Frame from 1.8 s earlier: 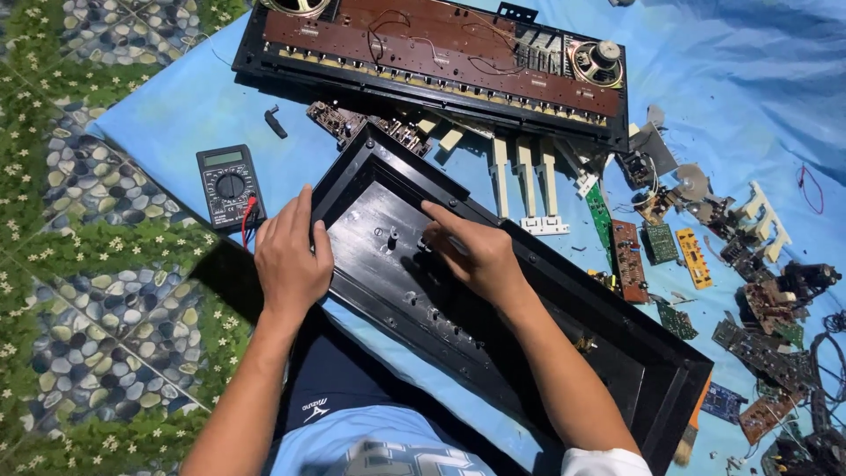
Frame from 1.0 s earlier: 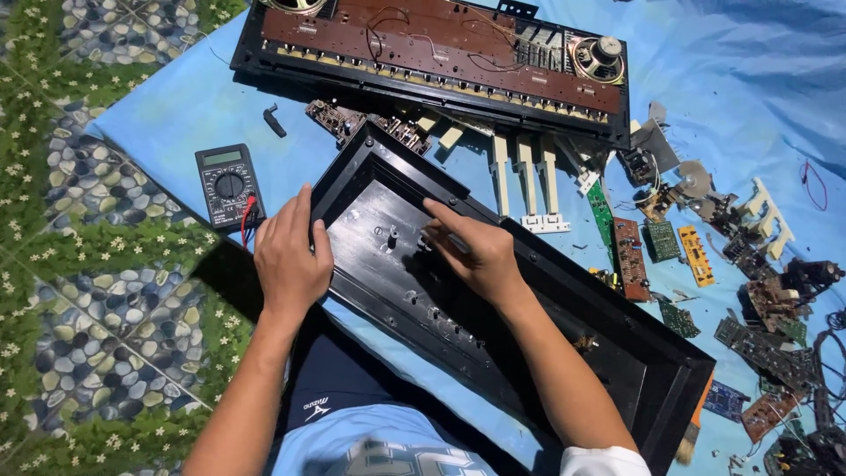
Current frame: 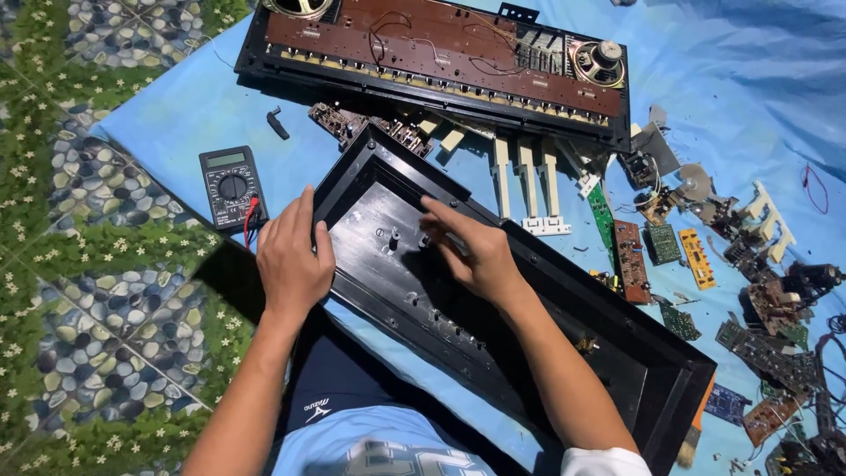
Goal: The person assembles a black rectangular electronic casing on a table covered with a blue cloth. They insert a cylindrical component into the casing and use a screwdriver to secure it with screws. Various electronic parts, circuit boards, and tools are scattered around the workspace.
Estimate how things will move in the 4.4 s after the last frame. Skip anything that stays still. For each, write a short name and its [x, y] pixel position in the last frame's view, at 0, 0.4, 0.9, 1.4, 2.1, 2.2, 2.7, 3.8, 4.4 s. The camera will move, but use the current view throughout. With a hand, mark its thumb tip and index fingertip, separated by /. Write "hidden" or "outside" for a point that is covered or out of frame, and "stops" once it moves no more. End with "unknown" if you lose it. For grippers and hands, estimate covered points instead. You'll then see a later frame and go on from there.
black plastic keyboard casing: [505, 313] [505, 314] [505, 313] [505, 313] [504, 312] [504, 312] [502, 314] [481, 310] [492, 320]
screwdriver with brass cap: [443, 231] [444, 234] [447, 239] [448, 239] [446, 243] [446, 243] [451, 242] [663, 373] outside
left hand: [321, 224]/[312, 188] [323, 224]/[311, 188] [321, 224]/[312, 188] [322, 223]/[312, 188] [322, 225]/[311, 188] [322, 225]/[311, 188] [327, 225]/[315, 190] [477, 316]/[498, 264] [490, 316]/[496, 263]
right hand: [430, 231]/[422, 196] [431, 232]/[425, 195] [433, 233]/[426, 202] [432, 233]/[426, 204] [430, 238]/[422, 212] [427, 237]/[421, 212] [434, 234]/[430, 207] [647, 362]/[653, 348] outside

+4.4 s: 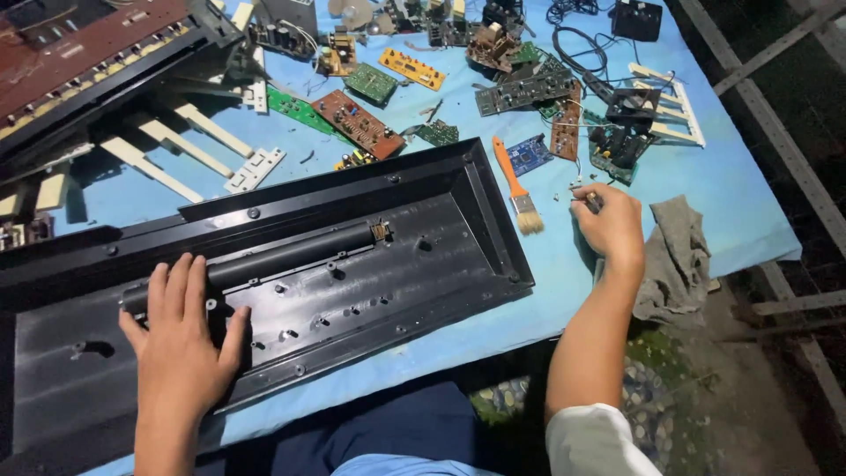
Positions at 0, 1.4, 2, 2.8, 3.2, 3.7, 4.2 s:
black plastic keyboard casing: [258, 307] [220, 301] [193, 301] [187, 301] [173, 300] [195, 301] [200, 302]
screwdriver with brass cap: [591, 201] [403, 196] [242, 224] [249, 243] [250, 245] [257, 249] [262, 248]
left hand: [244, 308]/[200, 259] [227, 313]/[178, 265] [227, 311]/[176, 262] [228, 312]/[175, 262] [209, 307]/[162, 263] [232, 312]/[178, 263] [233, 312]/[180, 262]
right hand: [575, 200]/[574, 195] [376, 206]/[380, 202] [220, 236]/[230, 240] [239, 242]/[224, 248] [238, 244]/[222, 245] [245, 244]/[226, 244] [260, 241]/[229, 246]

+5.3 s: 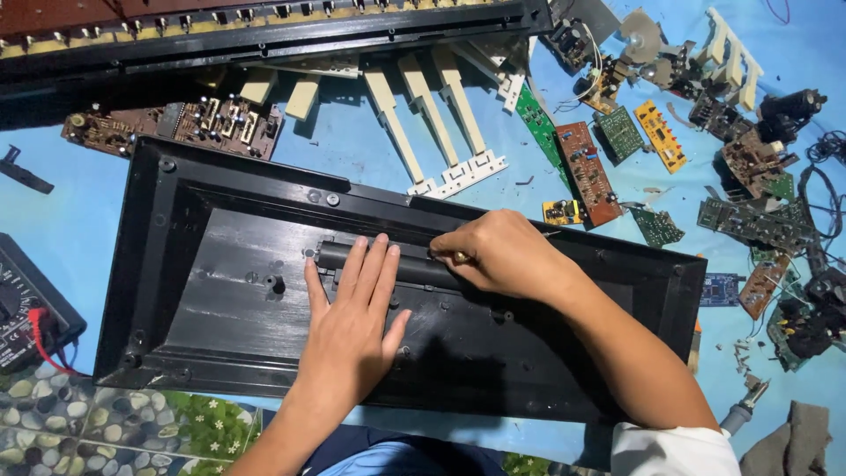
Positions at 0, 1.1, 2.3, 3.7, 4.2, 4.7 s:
screwdriver with brass cap: [459, 257] [453, 256] [478, 256] [505, 255] [486, 262] [485, 259]
left hand: [406, 311]/[395, 246] [408, 311]/[396, 248] [423, 316]/[425, 257] [428, 288]/[432, 261] stops
right hand: [454, 256]/[434, 253] [455, 257]/[433, 250] [454, 263]/[433, 256] [509, 246]/[499, 243] [490, 250]/[484, 256] [487, 246]/[484, 252]

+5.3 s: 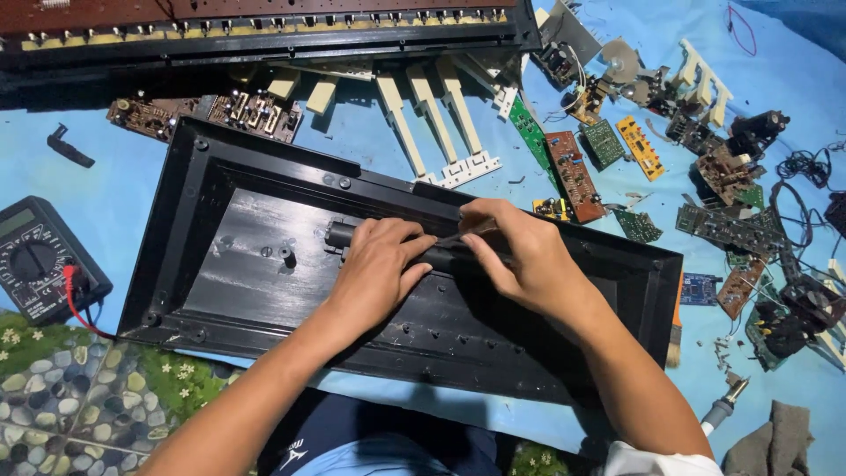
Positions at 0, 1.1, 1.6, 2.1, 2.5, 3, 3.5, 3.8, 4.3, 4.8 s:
screwdriver with brass cap: [472, 235] [457, 237] [452, 236] [450, 235] [450, 234] [452, 227] [446, 233] stops
right hand: [467, 233]/[462, 214] [449, 236]/[455, 226] [455, 232]/[460, 227] [460, 232]/[465, 229] [461, 237]/[460, 231] [455, 232]/[452, 226] [456, 232]/[450, 228] [453, 235]/[448, 227] stops

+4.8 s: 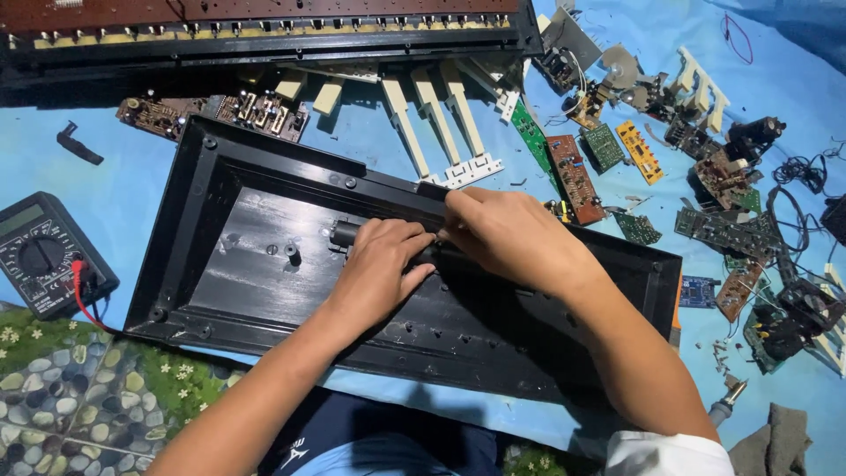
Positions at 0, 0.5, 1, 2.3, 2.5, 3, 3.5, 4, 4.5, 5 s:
black plastic keyboard casing: [400, 275] [401, 276] [402, 278] [406, 292] [411, 293] [418, 288] [428, 287] [415, 282] stops
screwdriver with brass cap: [448, 231] [455, 231] [460, 233] [825, 362] [749, 369] [725, 356] [729, 351] [741, 306] [568, 261] [551, 262]
left hand: [430, 270]/[431, 239] [429, 270]/[432, 240] [429, 270]/[431, 240] [440, 281]/[453, 247] [457, 285]/[475, 252] [481, 283]/[493, 255] [467, 283]/[486, 251] [446, 278]/[480, 247] [463, 273]/[483, 248] [466, 274]/[483, 249]
right hand: [458, 234]/[450, 220] [460, 235]/[451, 223] [466, 237]/[455, 226] [803, 338]/[801, 331] [724, 353]/[731, 343] [707, 348]/[709, 344] [713, 340]/[714, 342] [720, 292]/[716, 292] [554, 259]/[549, 257] [532, 260]/[525, 254]

